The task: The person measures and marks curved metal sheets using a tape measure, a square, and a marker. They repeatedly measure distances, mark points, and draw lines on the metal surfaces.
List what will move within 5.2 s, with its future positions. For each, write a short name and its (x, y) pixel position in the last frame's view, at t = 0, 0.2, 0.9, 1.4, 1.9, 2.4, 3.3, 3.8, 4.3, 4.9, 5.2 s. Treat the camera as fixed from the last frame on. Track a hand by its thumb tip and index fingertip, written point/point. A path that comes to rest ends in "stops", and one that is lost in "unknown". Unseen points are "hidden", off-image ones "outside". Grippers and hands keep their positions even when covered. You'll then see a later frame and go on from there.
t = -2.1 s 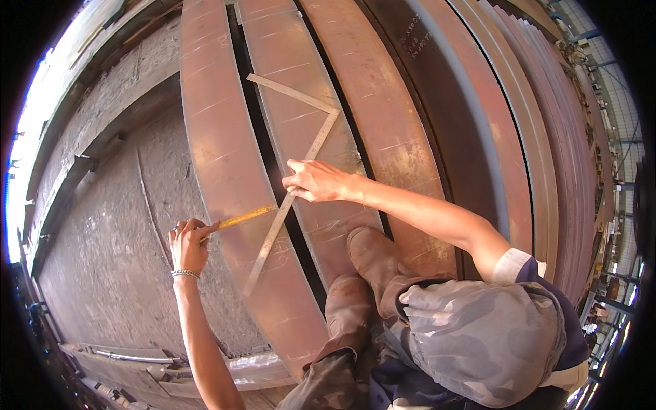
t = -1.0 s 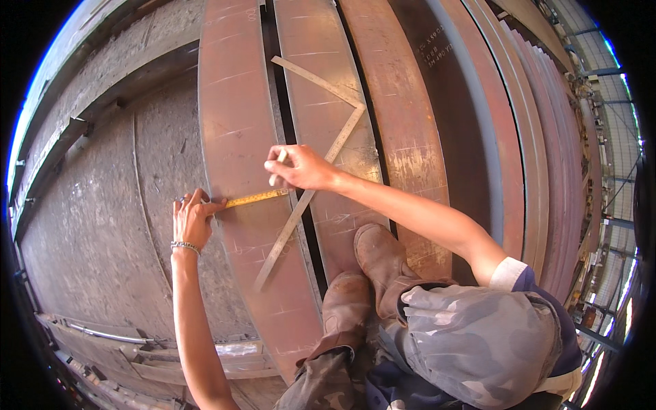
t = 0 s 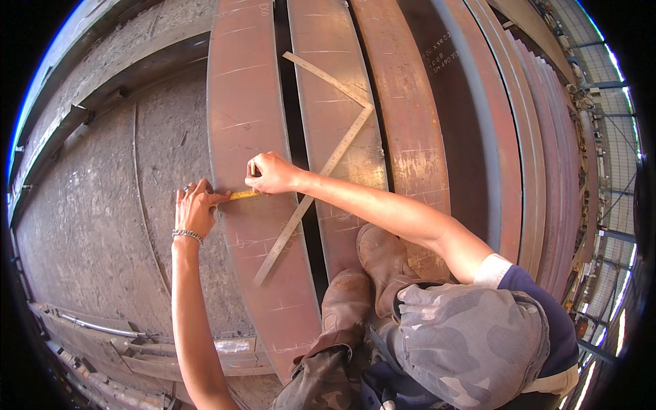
yellow tape measure: (209, 202) (209, 201) (206, 217) (161, 253) (136, 237) (160, 192) (194, 152) (193, 157) (196, 153) (201, 150) (203, 151)
L-shaped metal square: (337, 154) (337, 154) (337, 154) (321, 159) (411, 176) (438, 185) (437, 141) (401, 117) stops
white chalk marker: (252, 174) (248, 172) (303, 132) (280, 172) (352, 178) (414, 185) (417, 197) (423, 198) (423, 198) (443, 29) outside
left hand: (213, 206)/(228, 196) (210, 205)/(226, 195) (210, 224)/(221, 202) (169, 257)/(163, 232) (150, 237)/(142, 207) (163, 208)/(174, 171) (198, 160)/(210, 150) (204, 161)/(208, 151) (208, 156)/(207, 151) stops
right hand: (248, 178)/(255, 183) (241, 176)/(248, 176) (292, 133)/(303, 140) (289, 204)/(291, 193) (326, 152)/(330, 155) (407, 183)/(415, 194) (410, 192)/(422, 199) (413, 195)/(425, 201) (413, 197)/(426, 202) (434, 32)/(445, 36) outside

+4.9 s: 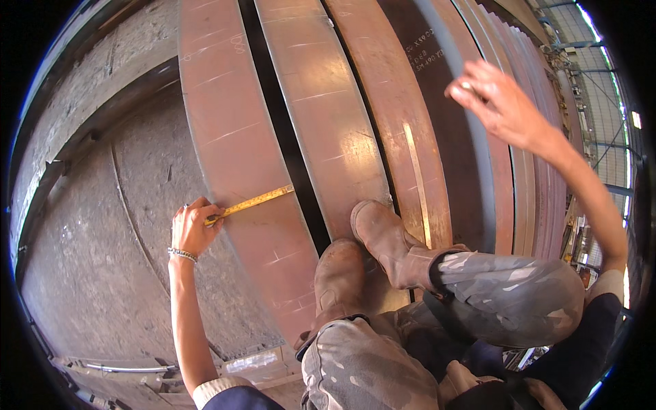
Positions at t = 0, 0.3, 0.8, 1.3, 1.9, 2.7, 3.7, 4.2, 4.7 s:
yellow tape measure: (210, 219) (212, 219) (210, 217) (209, 219) (208, 223) (209, 220) (210, 219) (279, 189) (297, 175)
white chalk marker: (463, 87) (324, 61) (243, 149) (256, 169) (251, 183) (250, 176) (236, 104) (484, 67) (423, 148)
left hand: (219, 220)/(217, 214) (218, 221)/(219, 213) (219, 219)/(218, 211) (219, 219)/(219, 212) (219, 223)/(218, 215) (219, 221)/(219, 212) (219, 220)/(217, 213) (289, 186)/(287, 180) (304, 175)/(304, 168)
right hand: (457, 96)/(463, 90) (314, 84)/(328, 72) (234, 158)/(241, 155) (247, 174)/(253, 180) (242, 190)/(250, 194) (246, 189)/(253, 191) (228, 118)/(235, 114) (474, 76)/(479, 77) (412, 150)/(413, 154)

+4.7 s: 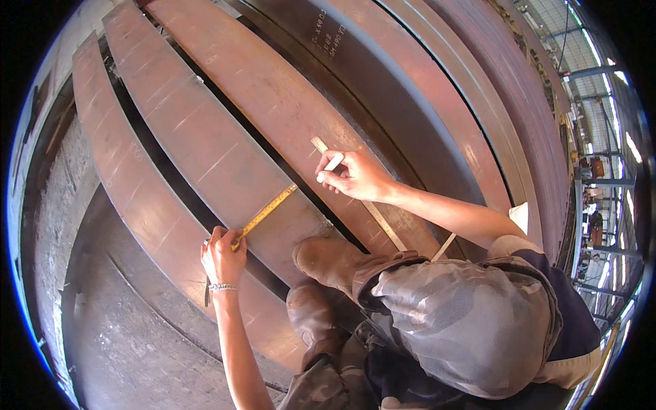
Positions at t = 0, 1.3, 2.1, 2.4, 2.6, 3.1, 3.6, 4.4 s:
yellow tape measure: (235, 244) (233, 246) (233, 246) (234, 246) (234, 245) (195, 203) (192, 199) (192, 199)
white chalk marker: (331, 166) (255, 190) (255, 194) (246, 165) (263, 140) (292, 110) (293, 116) (260, 119)
left hand: (241, 240)/(238, 234) (241, 240)/(237, 236) (241, 240)/(238, 234) (242, 239)/(238, 236) (242, 239)/(238, 235) (205, 198)/(201, 192) (199, 195)/(196, 190) (200, 193)/(197, 188)
right hand: (320, 175)/(323, 178) (257, 203)/(261, 203) (256, 206)/(260, 203) (240, 175)/(243, 171) (252, 150)/(257, 151) (278, 115)/(280, 119) (280, 121)/(283, 126) (249, 127)/(253, 131)

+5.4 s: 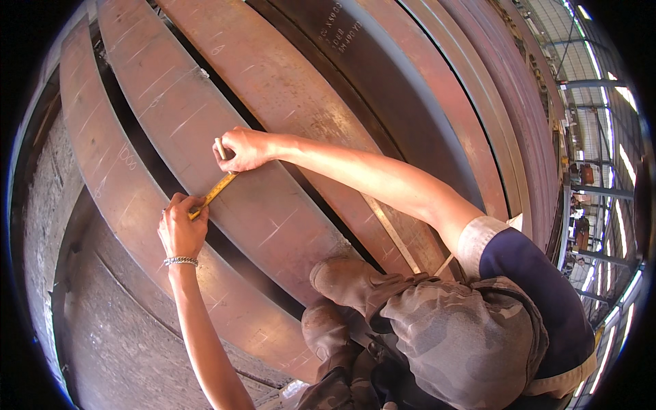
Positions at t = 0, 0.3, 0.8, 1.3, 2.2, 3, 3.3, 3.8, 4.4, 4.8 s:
yellow tape measure: (195, 212) (194, 213) (191, 215) (150, 296) (150, 286) (152, 284) (153, 284) (132, 271) (114, 240) (115, 241)
white chalk marker: (220, 150) (207, 136) (205, 110) (193, 156) (172, 214) (165, 235) (150, 227) (160, 152) (183, 144) (165, 155)
left hand: (203, 207)/(200, 202) (203, 208)/(200, 201) (200, 210)/(196, 204) (160, 294)/(156, 284) (160, 283)/(156, 275) (162, 282)/(158, 274) (162, 282)/(158, 275) (142, 266)/(139, 258) (124, 238)/(120, 229) (126, 239)/(121, 230)
right hand: (222, 166)/(227, 165) (199, 148)/(205, 142) (189, 124)/(194, 126) (180, 171)/(186, 170) (171, 227)/(175, 227) (168, 248)/(172, 244) (151, 240)/(155, 237) (151, 165)/(156, 168) (172, 153)/(176, 158) (157, 167)/(162, 168)

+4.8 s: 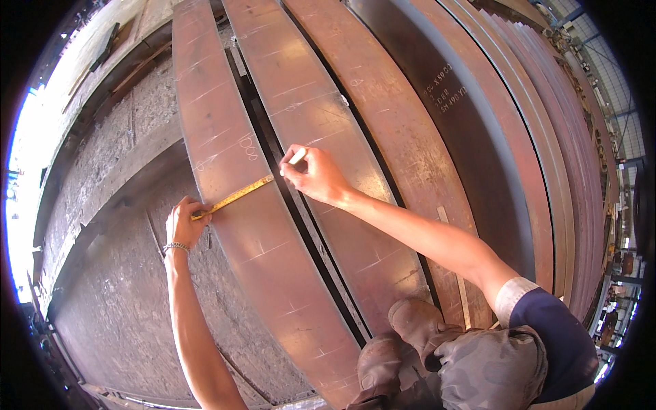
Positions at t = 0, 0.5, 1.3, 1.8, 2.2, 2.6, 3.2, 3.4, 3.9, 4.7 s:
yellow tape measure: (197, 216) (199, 214) (199, 214) (226, 182) (276, 158) (273, 155) (272, 156) (272, 156) (273, 156) (279, 163)
white chalk marker: (294, 159) (234, 170) (227, 157) (387, 100) (395, 108) (395, 110) (330, 116) (314, 115) (311, 118) (366, 92)
left hand: (209, 219)/(207, 209) (211, 219)/(210, 209) (211, 218)/(207, 210) (238, 183)/(238, 173) (285, 163)/(283, 156) (282, 161)/(281, 153) (281, 162)/(280, 155) (282, 161)/(283, 154) (281, 161)/(281, 154) (292, 164)/(285, 156)
right hand: (283, 166)/(286, 170) (231, 181)/(238, 181) (220, 160)/(225, 160) (373, 97)/(372, 103) (383, 105)/(381, 110) (383, 107)/(382, 113) (323, 120)/(326, 127) (310, 127)/(315, 131) (308, 130)/(313, 131) (360, 91)/(356, 95)

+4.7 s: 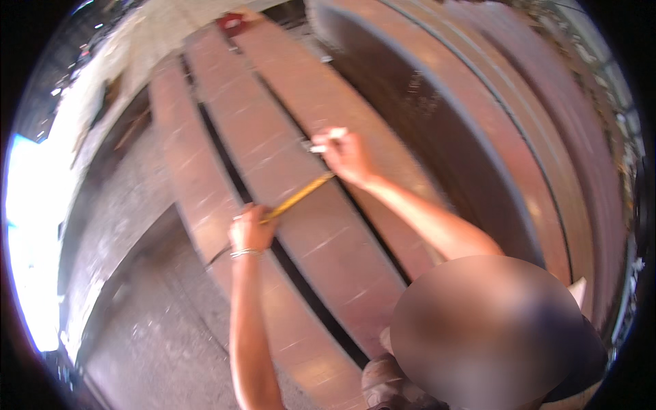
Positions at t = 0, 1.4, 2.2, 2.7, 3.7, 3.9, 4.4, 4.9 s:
yellow tape measure: (262, 220) (263, 317) (270, 328) (270, 338) stops
white chalk marker: (326, 139) (439, 268) (412, 287) (387, 304) (374, 255) (373, 245) (387, 234) (393, 246)
left hand: (276, 218)/(270, 211) (279, 309)/(268, 301) (298, 312)/(273, 302) (360, 314)/(332, 286) (134, 295)/(129, 293) (153, 324)/(148, 323) (178, 354)/(175, 351) (180, 346)/(177, 344)
right hand: (319, 141)/(317, 144) (434, 281)/(443, 270) (439, 258)/(441, 252) (395, 306)/(386, 304) (380, 263)/(370, 254) (381, 247)/(374, 240) (388, 238)/(384, 229) (392, 247)/(388, 237)

